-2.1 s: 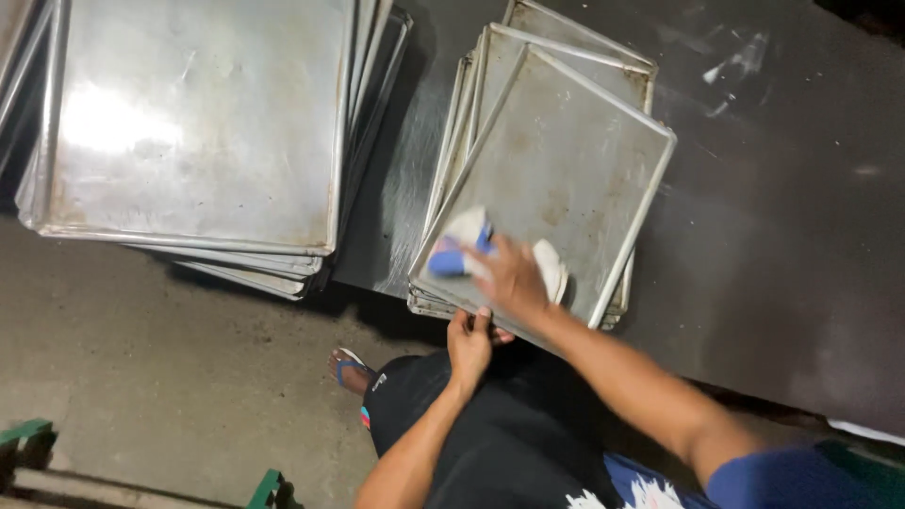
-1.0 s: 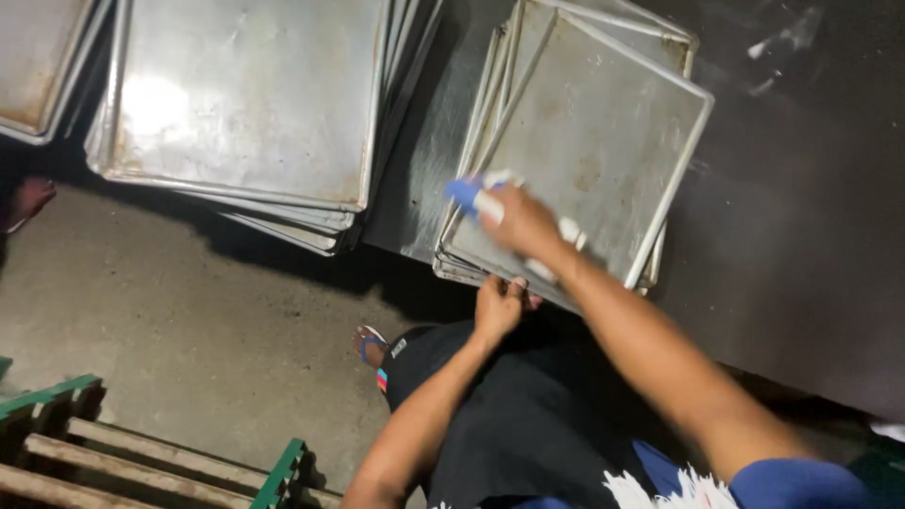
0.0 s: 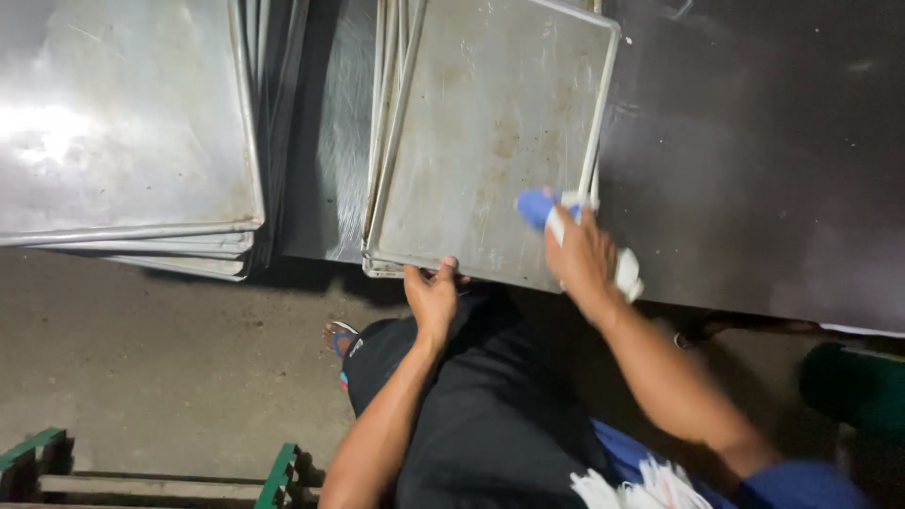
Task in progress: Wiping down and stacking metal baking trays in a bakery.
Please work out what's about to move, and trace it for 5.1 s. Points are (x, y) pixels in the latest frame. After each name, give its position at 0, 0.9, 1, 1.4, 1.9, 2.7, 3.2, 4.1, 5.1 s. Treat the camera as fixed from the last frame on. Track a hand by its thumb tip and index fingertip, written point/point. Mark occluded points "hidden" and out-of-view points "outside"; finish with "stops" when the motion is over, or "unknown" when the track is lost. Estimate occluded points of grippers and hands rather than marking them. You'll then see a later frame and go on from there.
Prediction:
blue and white cloth: (573, 233) (471, 252) (464, 242) outside (430, 163) (654, 303) (796, 250) (467, 235) (558, 58)
metal baking tray: (495, 134) (502, 143) (503, 147) (505, 137) (495, 128) (511, 136) (548, 133) (458, 123) (483, 149)
left hand: (450, 259)/(435, 256) (449, 275)/(436, 264) (450, 277)/(438, 267) (445, 266)/(435, 264) (450, 276)/(440, 257) (483, 276)/(502, 235) (516, 276)/(546, 235) (392, 235)/(421, 203) (478, 269)/(474, 249)
right hand: (550, 230)/(551, 195) (465, 274)/(440, 239) (464, 270)/(426, 241) outside (419, 188)/(401, 152) (645, 282)/(653, 259) (799, 234)/(813, 216) (465, 275)/(437, 226) (543, 88)/(541, 43)

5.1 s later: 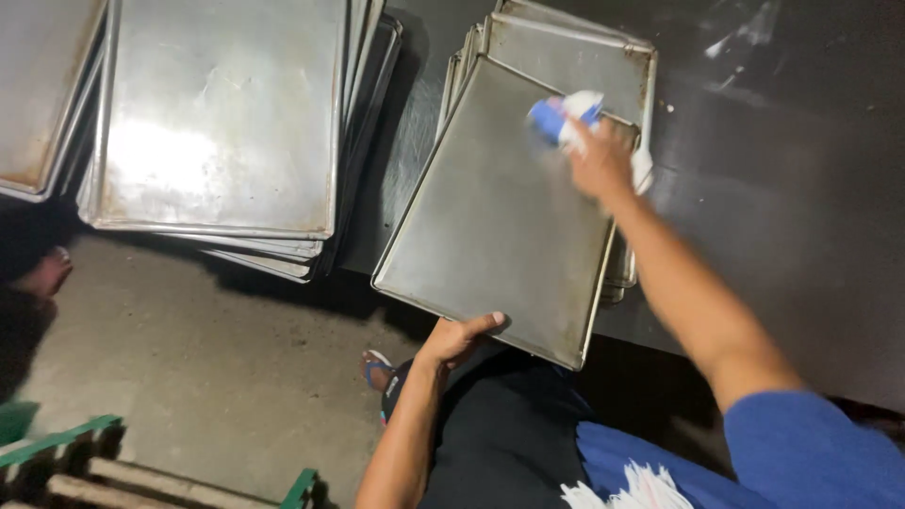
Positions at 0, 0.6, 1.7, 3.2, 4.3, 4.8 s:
blue and white cloth: (583, 131) (473, 206) (457, 195) (611, 81) (660, 234) (655, 226)
metal baking tray: (509, 209) (483, 222) (504, 235) (507, 204) (274, 133) (286, 134)
left hand: (498, 318)/(496, 298) (497, 342)/(505, 332) (502, 341)/(505, 339) (485, 313)/(485, 301) (312, 270)/(292, 199) (369, 185)/(353, 146)
right hand: (569, 156)/(567, 119) (480, 223)/(456, 201) (453, 214)/(425, 187) (592, 90)/(600, 62) (635, 244)/(649, 211) (630, 234)/(645, 199)

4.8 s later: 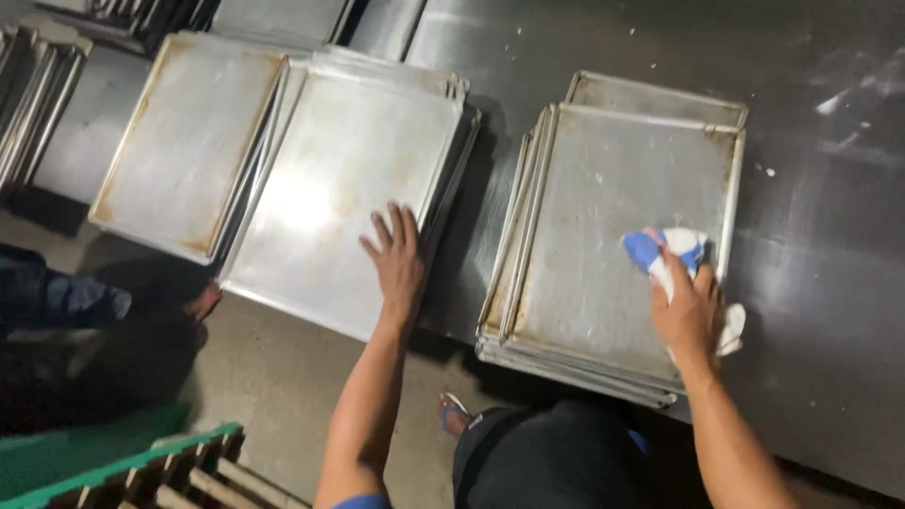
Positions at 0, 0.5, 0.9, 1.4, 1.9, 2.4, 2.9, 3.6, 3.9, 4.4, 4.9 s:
blue and white cloth: (679, 271) (638, 252) (573, 321) (563, 298) (649, 131) (517, 324) (547, 212) (548, 250) (497, 324) (549, 121) (501, 266)
metal baking tray: (348, 195) (296, 238) stops
metal baking tray: (622, 238) (622, 238) (597, 218) (577, 228) (581, 228) (575, 226) (581, 225) (583, 231) (595, 223) (583, 238) (586, 226)
left hand: (414, 235)/(401, 203) (495, 333)/(491, 349) (532, 335)/(536, 354) (515, 334)/(518, 346) (509, 330)/(510, 348) (502, 334)/(507, 339) (502, 330)/(505, 348) (516, 346)/(520, 351) (521, 349)/(525, 351) (507, 345)/(511, 351) (511, 338)/(515, 345)
right hand: (654, 279)/(665, 246) (615, 262)/(627, 231) (563, 339)/(562, 306) (575, 318)/(550, 288) (651, 147)/(635, 121) (520, 349)/(500, 315) (545, 234)/(528, 204) (533, 264)/(533, 234) (508, 335)/(478, 317) (544, 135)/(533, 110) (485, 270)/(490, 257)

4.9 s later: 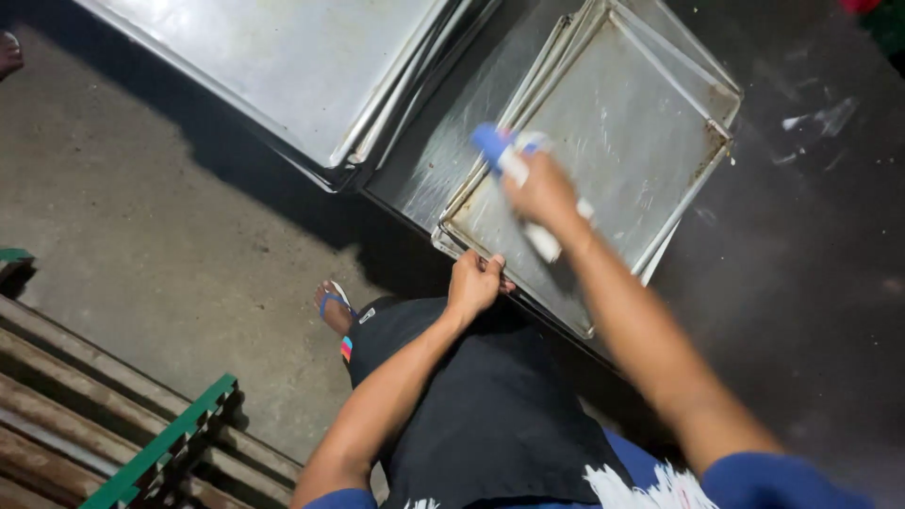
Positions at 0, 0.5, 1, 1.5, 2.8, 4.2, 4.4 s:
blue and white cloth: (526, 177) (528, 273) (591, 312) (723, 144) (659, 81) (521, 210) (595, 268)
left hand: (499, 255)/(497, 262) (489, 271)/(498, 258) (508, 261)/(489, 253) (511, 258)/(493, 244) (503, 265)/(487, 258) (495, 269)/(487, 259) (495, 269)/(488, 264)
right hand: (510, 174)/(516, 162) (519, 277)/(509, 264) (578, 312)/(589, 288) (708, 138)/(729, 122) (632, 97)/(643, 57) (515, 229)/(513, 180) (588, 282)/(580, 248)

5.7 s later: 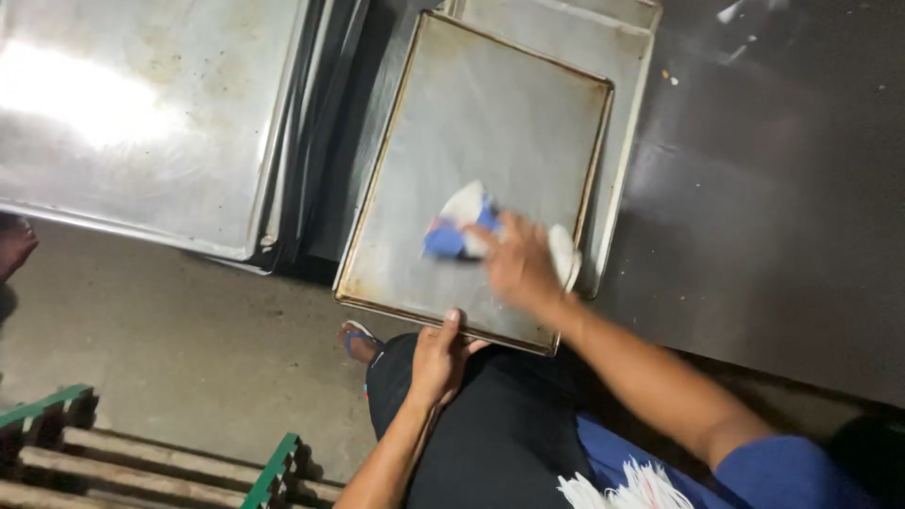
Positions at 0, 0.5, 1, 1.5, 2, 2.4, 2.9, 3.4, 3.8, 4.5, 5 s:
blue and white cloth: (488, 233) (561, 35) (444, 306) (485, 82) (438, 215) (411, 194) (457, 40) (454, 323) (568, 136) (680, 169) (651, 210)
metal baking tray: (481, 184) (468, 174) (478, 192) (476, 202) (485, 204) (483, 212) (490, 224) (486, 209) (489, 219) (155, 168) (165, 115)
left hand: (448, 312)/(465, 319) (450, 309)/(458, 317) (467, 339)/(470, 319) (466, 344)/(477, 345) (460, 323)/(457, 299) (473, 337)/(474, 323) (479, 332)/(478, 315) (452, 340)/(449, 300) (467, 337)/(473, 334) (217, 356)/(195, 334) (172, 293)/(166, 222)
right hand: (491, 256)/(467, 226) (549, 52)/(547, 19) (460, 318)/(423, 293) (481, 106)/(469, 74) (440, 243)/(424, 209) (412, 224)/(384, 186) (445, 59)/(437, 24) (454, 350)/(426, 311) (552, 158)/(561, 119) (675, 159)/(686, 152) (642, 202)/(662, 176)

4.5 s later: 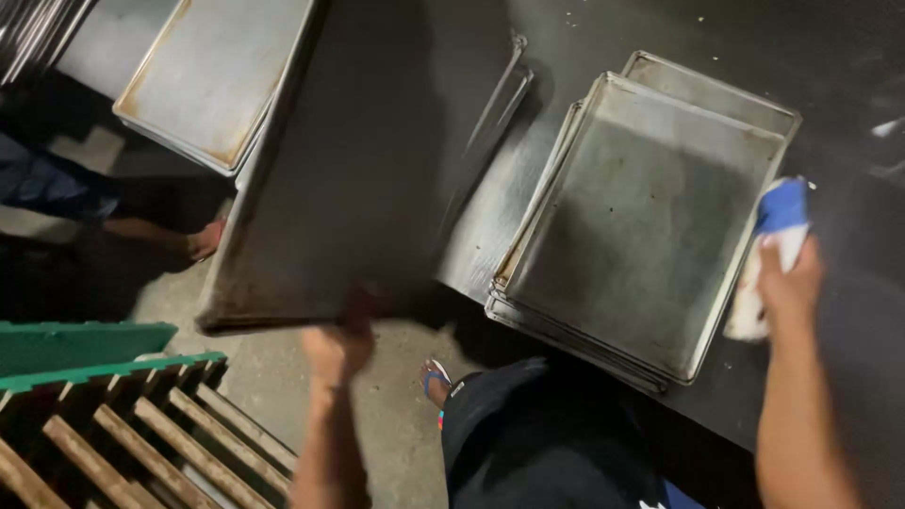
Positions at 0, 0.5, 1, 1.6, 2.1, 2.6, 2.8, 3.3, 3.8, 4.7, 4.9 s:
blue and white cloth: (772, 247) (739, 276) (632, 256) (586, 291) (716, 141) (577, 274) (549, 274) (626, 94) (614, 122) (590, 156) (614, 110)
metal baking tray: (371, 148) (365, 122) (336, 129) stops
metal baking tray: (645, 226) (645, 226) (607, 217) (608, 229) (616, 214) (614, 220) (611, 219) (611, 204) (610, 223) stops
left hand: (373, 287)/(366, 265) (331, 246)/(347, 193) (528, 325)/(527, 332) (523, 323)/(523, 327) (530, 320)/(524, 329) (531, 321)/(530, 336) (531, 322)/(528, 334) (533, 310)/(528, 326) (541, 315)/(537, 329) (533, 315)/(531, 321) (532, 314)/(530, 323)
right hand: (768, 237)/(780, 233) (731, 267)/(754, 248) (613, 272)/(622, 242) (592, 311)/(575, 278) (706, 164)/(703, 140) (558, 292)/(569, 254) (535, 295)/(527, 257) (603, 100)/(609, 76) (590, 124)/(596, 101) (572, 157)/(581, 139) (597, 103)/(603, 92)

